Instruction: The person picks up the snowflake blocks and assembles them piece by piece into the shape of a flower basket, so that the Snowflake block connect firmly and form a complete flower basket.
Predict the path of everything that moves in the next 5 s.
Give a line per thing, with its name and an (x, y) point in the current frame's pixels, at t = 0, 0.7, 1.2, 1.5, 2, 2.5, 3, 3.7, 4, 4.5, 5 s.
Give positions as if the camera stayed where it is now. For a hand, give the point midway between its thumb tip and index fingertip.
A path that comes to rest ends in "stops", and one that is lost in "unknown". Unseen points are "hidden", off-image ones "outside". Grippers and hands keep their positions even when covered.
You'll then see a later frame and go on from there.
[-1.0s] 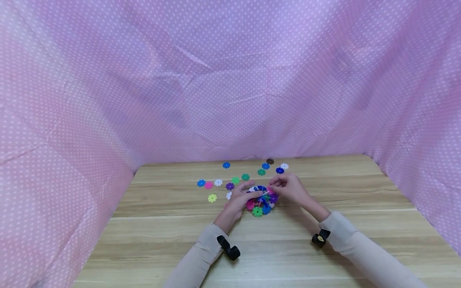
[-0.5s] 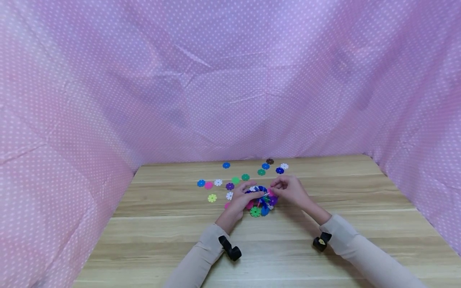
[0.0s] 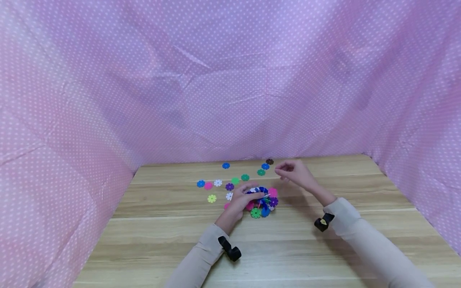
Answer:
dark blue snowflake block: (279, 170) (279, 170) (280, 175) (275, 176) (266, 185) (264, 187) (264, 189) stops
right hand: (276, 171) (281, 170) (279, 176) (275, 175) (265, 183) (263, 186) (263, 187) stops

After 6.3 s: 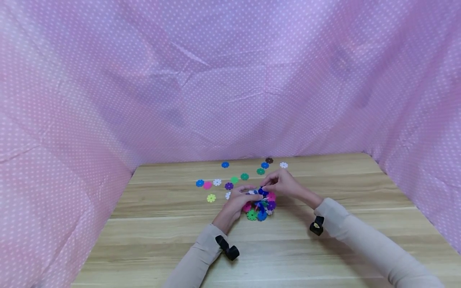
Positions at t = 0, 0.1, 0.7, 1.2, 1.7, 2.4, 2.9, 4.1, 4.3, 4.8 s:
white snowflake block: (284, 165) (284, 165) (284, 165) (284, 165) (284, 165) (283, 165) (284, 167) (263, 184) stops
light green snowflake block: (252, 215) (252, 215) (253, 209) (253, 207) (252, 208) stops
right hand: (262, 189) (262, 189) (267, 186) (271, 188) (271, 177) (283, 165) (284, 170) (262, 184) stops

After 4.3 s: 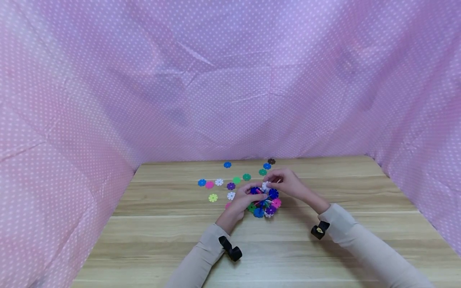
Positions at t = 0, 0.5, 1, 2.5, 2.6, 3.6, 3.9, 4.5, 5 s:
white snowflake block: (266, 186) (266, 187) (265, 189) (274, 189) stops
dark green snowflake block: (263, 172) (263, 172) (263, 172) (263, 172) (263, 172) (262, 171) (263, 173) (273, 180) (270, 181)
right hand: (264, 185) (264, 187) (264, 189) (273, 188) (273, 188) (262, 173) (262, 175) (273, 180) (269, 180)

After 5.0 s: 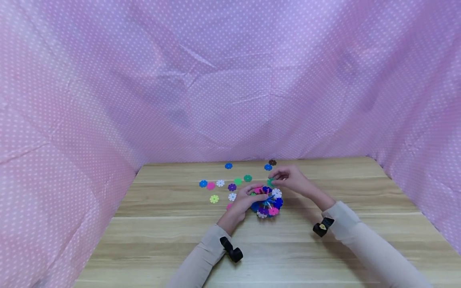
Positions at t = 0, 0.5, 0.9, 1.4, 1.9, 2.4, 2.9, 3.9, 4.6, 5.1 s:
dark green snowflake block: (271, 182) (269, 186) (266, 187) (266, 188) (265, 189) (264, 190) (265, 189) (270, 190) (267, 188) (265, 188)
right hand: (270, 182) (268, 185) (266, 187) (266, 187) (266, 188) (266, 189) (266, 189) (272, 175) (272, 169) (274, 171)

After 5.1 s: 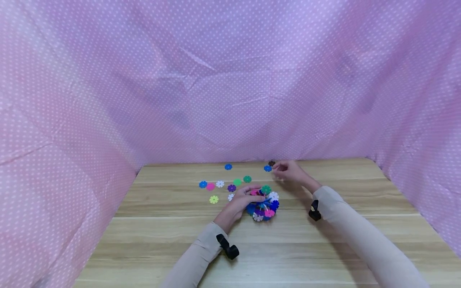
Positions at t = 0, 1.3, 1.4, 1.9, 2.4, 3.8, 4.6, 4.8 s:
multicolored snowflake block basket: (263, 205) (266, 204) (266, 204) (271, 206) (272, 206) (273, 213) (265, 203) (264, 202)
pink snowflake block: (269, 214) (268, 216) (268, 216) (270, 218) (272, 218) (281, 222) (276, 210) (275, 209)
dark blue snowflake block: (274, 206) (276, 209) (276, 210) (280, 214) (281, 215) (287, 215) (276, 199) (275, 198)
white snowflake block: (274, 197) (278, 200) (278, 200) (283, 206) (284, 207) (285, 206) (271, 191) (270, 190)
dark green snowflake block: (266, 190) (271, 192) (272, 191) (279, 195) (281, 196) (278, 200) (263, 189) (262, 188)
blue snowflake block: (268, 168) (275, 179) (276, 181) (275, 182) (273, 190) (269, 200) (256, 189) (256, 188)
left hand: (263, 194) (264, 195) (265, 195) (271, 196) (273, 196) (274, 205) (264, 195) (263, 193)
right hand: (274, 173) (273, 181) (275, 183) (273, 181) (271, 189) (264, 198) (269, 182) (273, 184)

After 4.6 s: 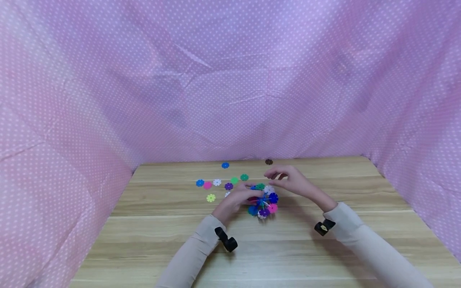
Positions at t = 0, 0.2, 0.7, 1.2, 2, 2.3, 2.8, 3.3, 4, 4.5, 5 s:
multicolored snowflake block basket: (262, 202) (262, 201) (260, 196) (258, 191) (255, 190) (255, 190) (256, 193) (258, 194) (260, 191) stops
pink snowflake block: (273, 208) (272, 207) (273, 199) (271, 188) (265, 185) (264, 185) (267, 189) (269, 190) (268, 183) stops
dark blue snowflake block: (273, 198) (272, 197) (270, 190) (266, 182) (259, 179) (258, 180) (261, 183) (263, 184) (260, 178) stops
white snowflake block: (269, 190) (268, 189) (264, 184) (259, 178) (251, 177) stops
dark green snowflake block: (261, 187) (260, 186) (256, 182) (252, 181) hidden hidden hidden hidden hidden hidden hidden
light green snowflake block: hidden hidden (252, 211) (252, 211) (253, 212) (258, 217) (265, 219) (269, 216) (266, 210) (263, 206) (265, 204)
left hand: (261, 193) (260, 191) (256, 190) (253, 187) (246, 187) (245, 188) (248, 189) stops
right hand: (266, 181) (270, 182) (273, 185) (258, 208) (251, 217) (255, 220) (262, 223) (268, 218) (267, 212) (265, 207) (267, 205)

